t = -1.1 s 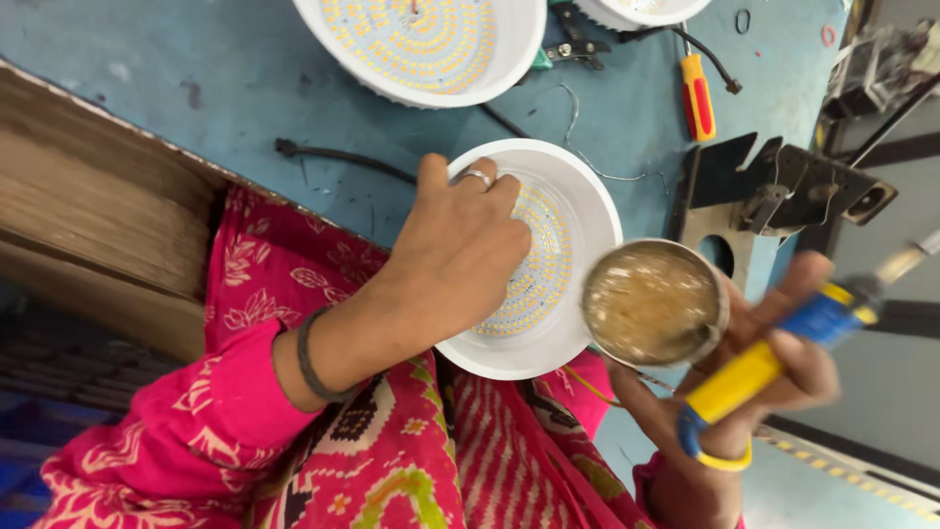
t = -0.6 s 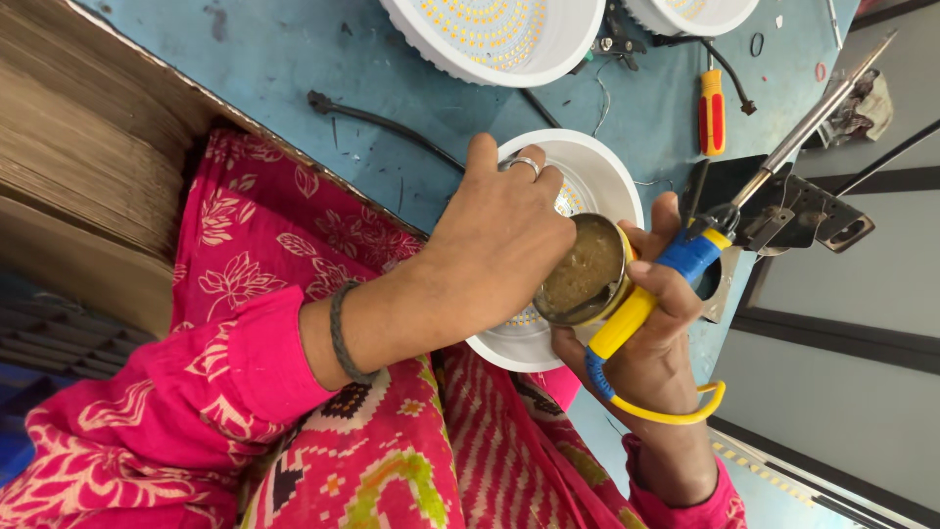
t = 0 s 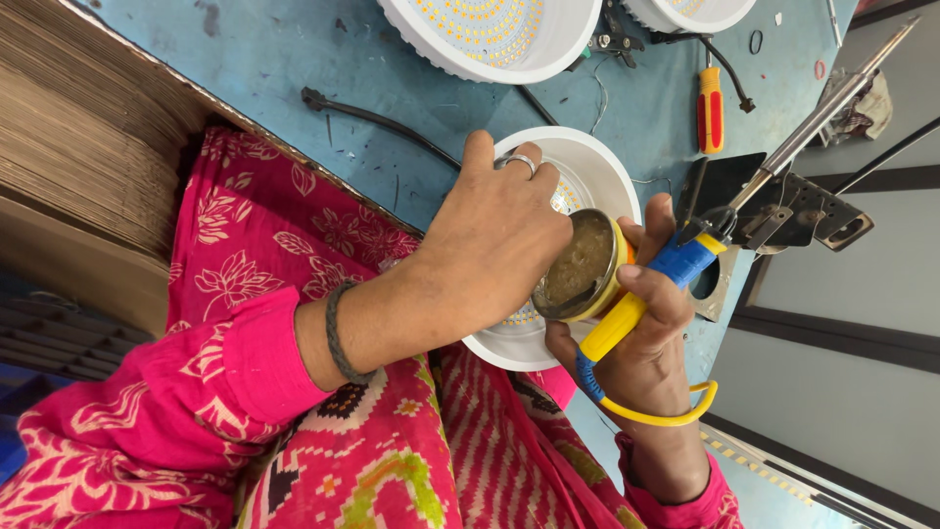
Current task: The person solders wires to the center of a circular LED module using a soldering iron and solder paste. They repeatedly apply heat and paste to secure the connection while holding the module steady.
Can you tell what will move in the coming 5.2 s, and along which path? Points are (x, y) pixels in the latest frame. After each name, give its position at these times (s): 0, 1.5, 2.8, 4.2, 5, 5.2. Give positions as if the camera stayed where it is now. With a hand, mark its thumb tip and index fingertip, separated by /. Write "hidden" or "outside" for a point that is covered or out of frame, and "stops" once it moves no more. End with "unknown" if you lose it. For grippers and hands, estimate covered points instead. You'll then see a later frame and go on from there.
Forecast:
round tin of solder paste: (582, 266) (603, 275) (671, 354) stops
yellow and blue soldering iron: (687, 259) (727, 265) (756, 412) (714, 291) (719, 275) (719, 274)
left hand: (534, 244)/(528, 246) (535, 238)/(529, 238) (501, 237)/(494, 229) (511, 239)/(494, 234) stops
right hand: (543, 313)/(626, 278) (559, 317)/(667, 289) (642, 381)/(721, 403) (714, 305)/(723, 279) (717, 289)/(727, 265) (717, 287)/(726, 263)

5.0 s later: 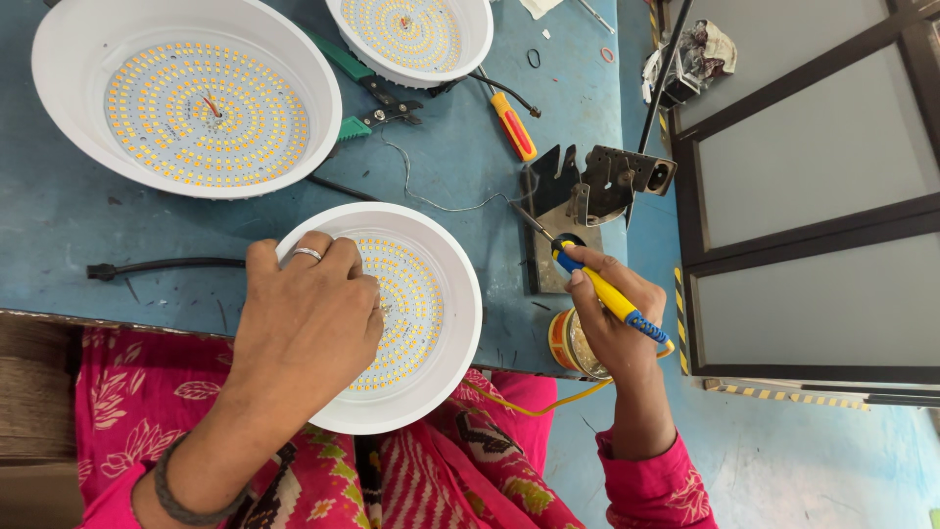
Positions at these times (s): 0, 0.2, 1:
yellow and blue soldering iron: (571, 257) (571, 256) (683, 309)
right hand: (576, 270)/(574, 246) (574, 268)/(571, 244) (720, 317)/(693, 301)

